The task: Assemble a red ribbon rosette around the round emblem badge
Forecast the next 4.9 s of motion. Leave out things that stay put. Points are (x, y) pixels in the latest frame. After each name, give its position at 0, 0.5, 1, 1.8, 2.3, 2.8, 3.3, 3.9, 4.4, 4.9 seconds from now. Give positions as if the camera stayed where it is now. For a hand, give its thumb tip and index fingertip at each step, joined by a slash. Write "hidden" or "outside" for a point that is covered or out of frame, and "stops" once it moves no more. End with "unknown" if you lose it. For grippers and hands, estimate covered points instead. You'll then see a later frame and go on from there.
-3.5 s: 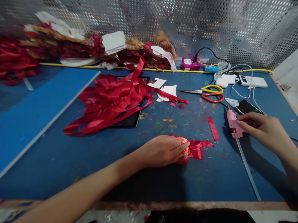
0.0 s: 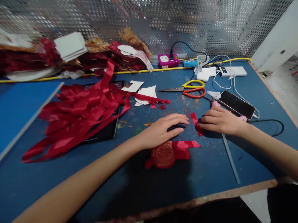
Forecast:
short red ribbon strip: (197, 124) (194, 130) (185, 160) (181, 159) (180, 159) (181, 158) (188, 155) stops
left hand: (182, 130)/(188, 127) (167, 153)/(168, 139) (162, 143)/(164, 143) (165, 152)/(168, 145) (162, 174)/(169, 166) (166, 174)/(171, 161) (167, 172)/(172, 158) (166, 170)/(174, 159) (165, 166)/(174, 158) (167, 165)/(174, 158)
right hand: (206, 126)/(200, 126) (196, 131)/(194, 132) (174, 155)/(183, 162) (178, 163)/(184, 171) (177, 164)/(183, 169) (178, 161)/(186, 167) (204, 140)/(210, 146) (205, 136)/(209, 141) (206, 136)/(210, 141) (198, 142)/(201, 145)

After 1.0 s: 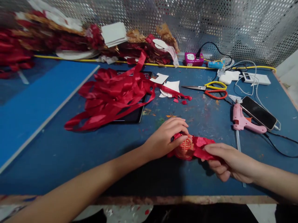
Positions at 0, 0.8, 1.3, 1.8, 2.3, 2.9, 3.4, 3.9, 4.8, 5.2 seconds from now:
red ribbon rosette with round emblem: (185, 146) (184, 147) (184, 145) (185, 144) (186, 143) (186, 142) (187, 143) (187, 142) (187, 127) (186, 123)
short red ribbon strip: (206, 155) (199, 154) (198, 154) (200, 153) (208, 152) (208, 152) (208, 152) (208, 152) hidden hidden
left hand: (186, 135)/(187, 136) (187, 144)/(189, 139) (185, 163)/(191, 158) (186, 165)/(191, 154) (188, 163)/(193, 151) (187, 161)/(194, 153) (186, 157)/(195, 151) (189, 157)/(195, 151) (163, 110)/(189, 121) (161, 109)/(193, 123)
right hand: (201, 148)/(205, 157) (198, 158)/(203, 166) (197, 158)/(202, 164) (199, 155)/(206, 163) (228, 140)/(231, 148) (228, 136)/(230, 142) (229, 136)/(231, 143) (221, 141)/(222, 145) (191, 127)/(190, 122) (188, 121)/(196, 122)

